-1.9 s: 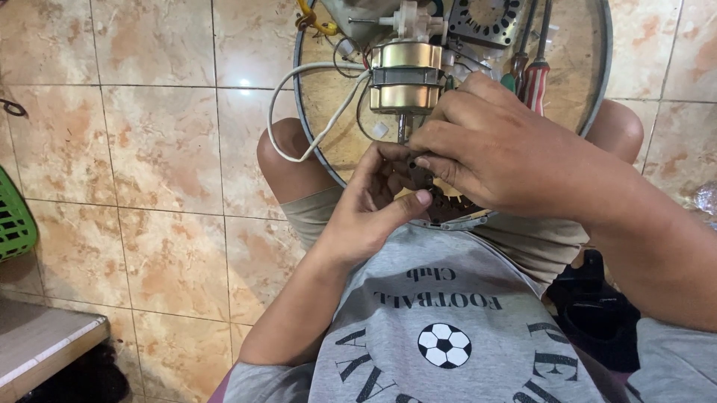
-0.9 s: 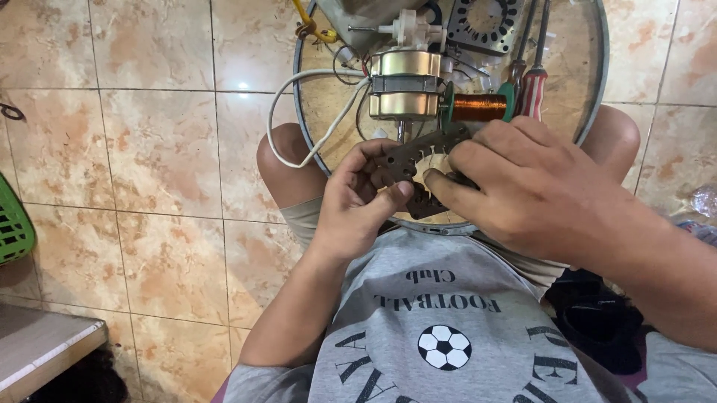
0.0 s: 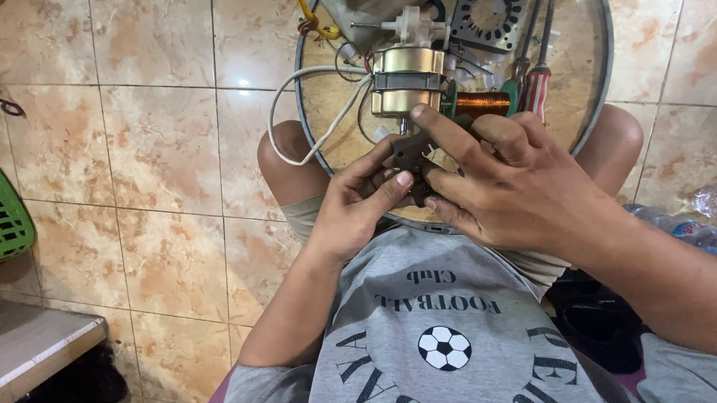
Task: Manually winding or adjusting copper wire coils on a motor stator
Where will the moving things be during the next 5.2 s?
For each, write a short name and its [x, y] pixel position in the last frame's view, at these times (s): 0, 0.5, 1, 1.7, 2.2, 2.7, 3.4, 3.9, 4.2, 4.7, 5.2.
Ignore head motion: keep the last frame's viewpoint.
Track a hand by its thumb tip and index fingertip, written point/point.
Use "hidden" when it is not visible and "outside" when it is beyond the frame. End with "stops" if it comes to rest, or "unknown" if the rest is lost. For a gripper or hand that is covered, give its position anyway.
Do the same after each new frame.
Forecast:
dark brown square stator core: [435, 166] [430, 155] [440, 170] [451, 167] [454, 171] [440, 170] [432, 170] [434, 163] [431, 158] [442, 178] [446, 185]
left hand: [402, 182]/[404, 139] [399, 175]/[397, 135] [409, 184]/[410, 140] [405, 171]/[417, 144] [426, 202]/[417, 149] [419, 189]/[416, 148] [402, 189]/[403, 145] [406, 184]/[406, 142] [404, 181]/[400, 139] [416, 197]/[419, 149] [413, 186]/[418, 154]
right hand: [434, 197]/[442, 167] [462, 189]/[454, 167] [439, 158]/[433, 145] [444, 142]/[443, 130] [445, 145]/[443, 134] [441, 147]/[441, 133] [446, 205]/[424, 160] [443, 199]/[435, 171] [462, 181]/[453, 160] [441, 152]/[438, 134] [431, 159]/[438, 138]

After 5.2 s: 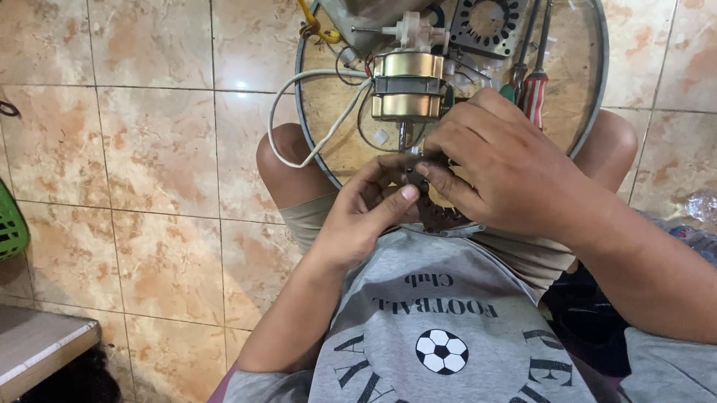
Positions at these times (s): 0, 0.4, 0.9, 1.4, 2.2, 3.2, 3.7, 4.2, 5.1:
dark brown square stator core: [440, 194] [440, 193] [423, 168] [420, 163] [426, 165] [438, 185] [442, 191] [431, 181] [428, 172]
left hand: [408, 194]/[413, 162] [421, 205]/[418, 162] [399, 188]/[390, 144] [398, 186]/[387, 145] [397, 181]/[395, 142] [409, 194]/[416, 156] [412, 207]/[417, 155] [411, 201]/[410, 153] [400, 195]/[401, 147]
right hand: [426, 168]/[432, 149] [426, 171]/[432, 153] [459, 197]/[435, 172] [435, 191]/[428, 167] [435, 185]/[434, 153] [437, 153]/[435, 137] [437, 168]/[435, 148] [453, 179]/[435, 163] [427, 216]/[431, 181]

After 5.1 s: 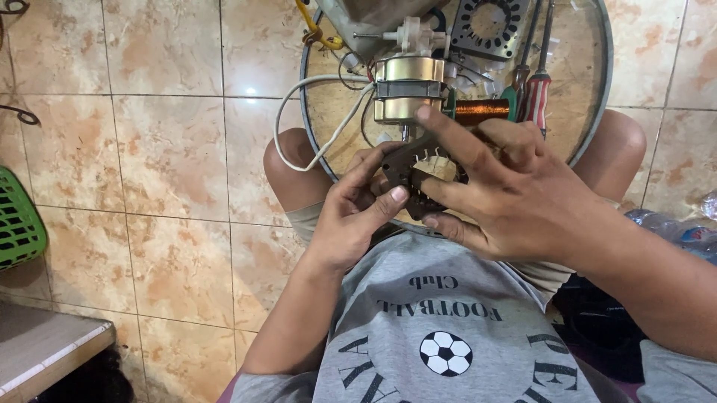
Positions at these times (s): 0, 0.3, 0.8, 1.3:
right hand: [428, 218]/[432, 183] [440, 199]/[445, 180] [457, 192]/[461, 171] [437, 187]/[429, 177]

